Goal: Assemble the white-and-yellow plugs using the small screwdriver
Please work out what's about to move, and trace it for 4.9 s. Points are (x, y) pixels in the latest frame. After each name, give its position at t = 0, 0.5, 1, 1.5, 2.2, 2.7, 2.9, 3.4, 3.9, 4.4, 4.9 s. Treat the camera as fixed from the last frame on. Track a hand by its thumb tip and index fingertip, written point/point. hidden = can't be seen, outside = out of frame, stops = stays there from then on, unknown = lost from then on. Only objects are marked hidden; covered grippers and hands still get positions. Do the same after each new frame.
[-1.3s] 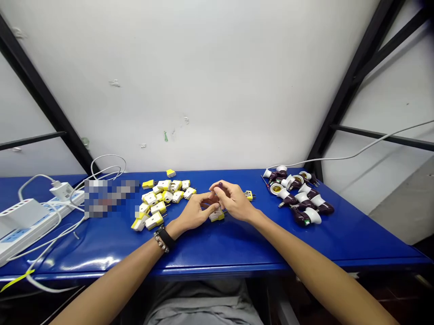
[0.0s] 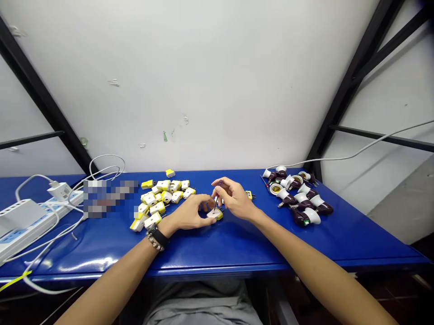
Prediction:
small screwdriver: (216, 200) (216, 200) (216, 199) (215, 201) (226, 185) (221, 207) (223, 208) (227, 195) (226, 197) (240, 197) (246, 186)
white-and-yellow plug: (216, 215) (215, 216) (214, 217) (213, 215) (213, 215) (213, 215) (216, 219) (218, 221) (218, 221) (238, 208) (247, 201)
white plug cover: hidden hidden hidden hidden hidden (211, 214) (214, 218) (221, 199) stops
left hand: (216, 220)/(215, 209) (218, 207)/(213, 212) (219, 206)/(217, 208) (214, 198)/(211, 202) (203, 197)/(204, 201) (207, 210)/(208, 213) (206, 205)/(207, 207) (203, 199)/(204, 200) (203, 201)/(205, 202) (208, 205)/(208, 207) (202, 196)/(204, 195)
right hand: (215, 187)/(212, 186) (211, 192)/(210, 188) (212, 189)/(209, 189) (215, 185)/(213, 186) (231, 170)/(228, 171) (212, 223)/(213, 212) (215, 226)/(217, 215) (219, 203)/(220, 198) (214, 212)/(216, 203) (239, 215)/(242, 207) (241, 197)/(242, 191)

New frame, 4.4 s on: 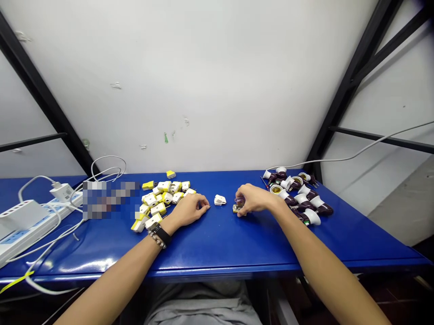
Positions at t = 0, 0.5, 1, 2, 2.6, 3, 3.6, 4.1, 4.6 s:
small screwdriver: (241, 198) (247, 187) (244, 178) (221, 200) stops
white-and-yellow plug: (239, 209) (248, 202) (248, 202) hidden hidden hidden hidden hidden hidden
white-and-yellow plug: (191, 192) (191, 193) (191, 193) (218, 218) stops
left hand: (209, 206)/(209, 208) (203, 197)/(205, 196) (192, 195)/(190, 192) (217, 224)/(217, 216) (219, 208)/(219, 215) (221, 209)/(220, 214) (221, 209)/(223, 213) (223, 209)/(220, 215) (226, 212)/(222, 212)
right hand: (240, 216)/(242, 208) (242, 198)/(243, 192) (238, 177)/(236, 180) (217, 191)/(219, 199) (215, 191)/(215, 197) (213, 192)/(211, 191) (217, 188)/(210, 194) (216, 190)/(209, 189) (215, 192)/(210, 192)

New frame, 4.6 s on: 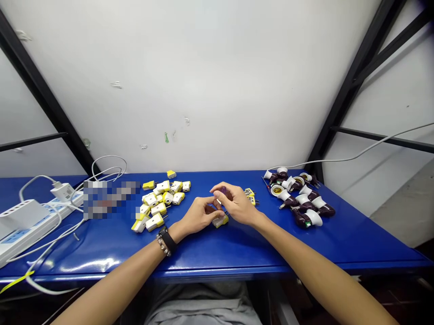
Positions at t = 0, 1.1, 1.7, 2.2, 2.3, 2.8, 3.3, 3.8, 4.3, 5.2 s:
small screwdriver: (220, 199) (226, 198) (223, 204) (225, 202) (229, 193) (229, 194) (231, 208) (242, 193) (238, 188) (232, 195)
white-and-yellow plug: (220, 220) (220, 220) (219, 220) (220, 220) (220, 220) (220, 220) (234, 221) (249, 209) stops
white-and-yellow plug: (186, 186) (186, 186) (186, 186) (186, 186) (186, 186) (186, 186) (186, 186) (186, 186) (186, 185) (218, 214)
white plug cover: hidden hidden (218, 219) (218, 207) (222, 194) (225, 194) stops
left hand: (226, 213)/(222, 212) (222, 210)/(222, 210) (205, 205)/(208, 202) (204, 198)/(208, 197) (205, 198)/(209, 197) (210, 209)/(212, 202) (212, 205)/(214, 208) (206, 198)/(208, 199) (191, 190)/(188, 187) (217, 220)/(219, 211)
right hand: (215, 192)/(210, 192) (221, 182)/(222, 191) (210, 210)/(217, 210) (213, 215)/(215, 207) (216, 202)/(217, 196) (218, 199)/(219, 195) (228, 228)/(233, 220) (235, 203)/(237, 198) (233, 187)/(232, 192) (234, 176)/(232, 186)

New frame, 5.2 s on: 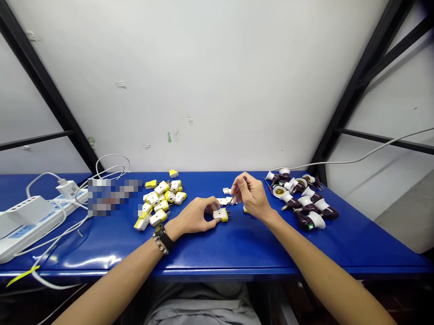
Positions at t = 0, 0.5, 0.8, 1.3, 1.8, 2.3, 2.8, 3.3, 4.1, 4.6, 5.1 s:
small screwdriver: (234, 196) (225, 201) (225, 198) (222, 199) (223, 200) (222, 199) (222, 199) (223, 200) (225, 197) (230, 193) (231, 193)
white plug cover: hidden hidden hidden hidden hidden hidden hidden hidden hidden (222, 211) (202, 203)
left hand: (218, 221)/(221, 211) (218, 220)/(221, 214) (221, 207)/(225, 210) (222, 207)/(223, 211) (221, 206)/(223, 211) (223, 206)/(221, 210) (224, 207)/(224, 208) (223, 208)/(224, 212) (222, 213)/(224, 203) (222, 212)/(222, 208) (206, 196)/(200, 199)
right hand: (237, 176)/(234, 187) (223, 189)/(224, 198) (221, 188)/(219, 196) (221, 188)/(214, 189) (218, 188)/(212, 184) (216, 190)/(215, 187) (219, 188)/(215, 192) (219, 188)/(213, 188) (226, 180)/(224, 183) stops

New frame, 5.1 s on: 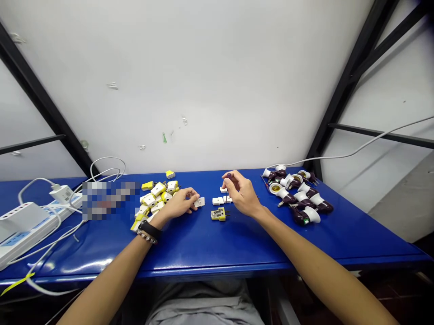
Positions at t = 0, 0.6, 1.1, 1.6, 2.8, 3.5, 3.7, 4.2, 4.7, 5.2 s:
small screwdriver: (227, 191) (223, 201) (225, 193) stops
white plug cover: (199, 202) (202, 205) (205, 208) (204, 203) (201, 195) stops
left hand: (203, 195)/(197, 199) (202, 197)/(199, 199) (208, 213)/(204, 207) (204, 206)/(205, 203) (200, 197)/(202, 193) (200, 192)/(205, 188) (201, 193)/(205, 187) (201, 195)/(205, 192) (200, 194)/(204, 188) (200, 195)/(204, 193)
right hand: (224, 178)/(222, 180) (215, 203)/(218, 207) (217, 192)/(216, 194) stops

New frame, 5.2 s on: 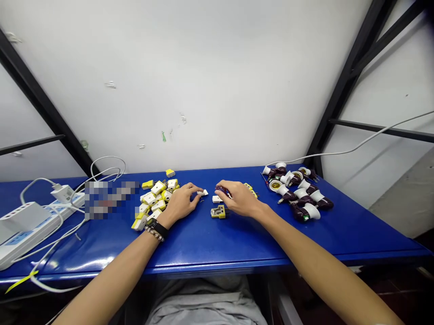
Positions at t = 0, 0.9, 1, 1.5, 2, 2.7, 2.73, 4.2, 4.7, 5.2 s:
small screwdriver: (224, 190) (221, 185) (220, 185) (221, 184) (222, 186) (228, 182) (228, 182) (232, 186) (228, 194) (229, 199)
white-and-yellow plug: (218, 212) (218, 212) (218, 212) (218, 212) (218, 212) (218, 212) (218, 212) (218, 212) (218, 212) (227, 205)
white plug cover: (203, 192) (207, 196) (207, 196) (207, 196) (206, 198) (201, 192) (201, 192) (225, 193) hidden hidden
left hand: (201, 193)/(204, 191) (206, 200)/(209, 194) (206, 200)/(208, 194) (205, 199)/(208, 194) (205, 200)/(208, 195) (199, 190)/(201, 190) (200, 191)/(201, 190) (208, 193)/(213, 186) (200, 197)/(207, 199) (197, 194)/(201, 194)
right hand: (217, 191)/(216, 193) (222, 175)/(224, 178) (222, 175)/(224, 178) (221, 176)/(223, 179) (219, 179)/(220, 181) (222, 176)/(223, 179) (221, 177)/(222, 180) (226, 188)/(230, 194) (216, 199)/(221, 199) (227, 207)/(225, 204)

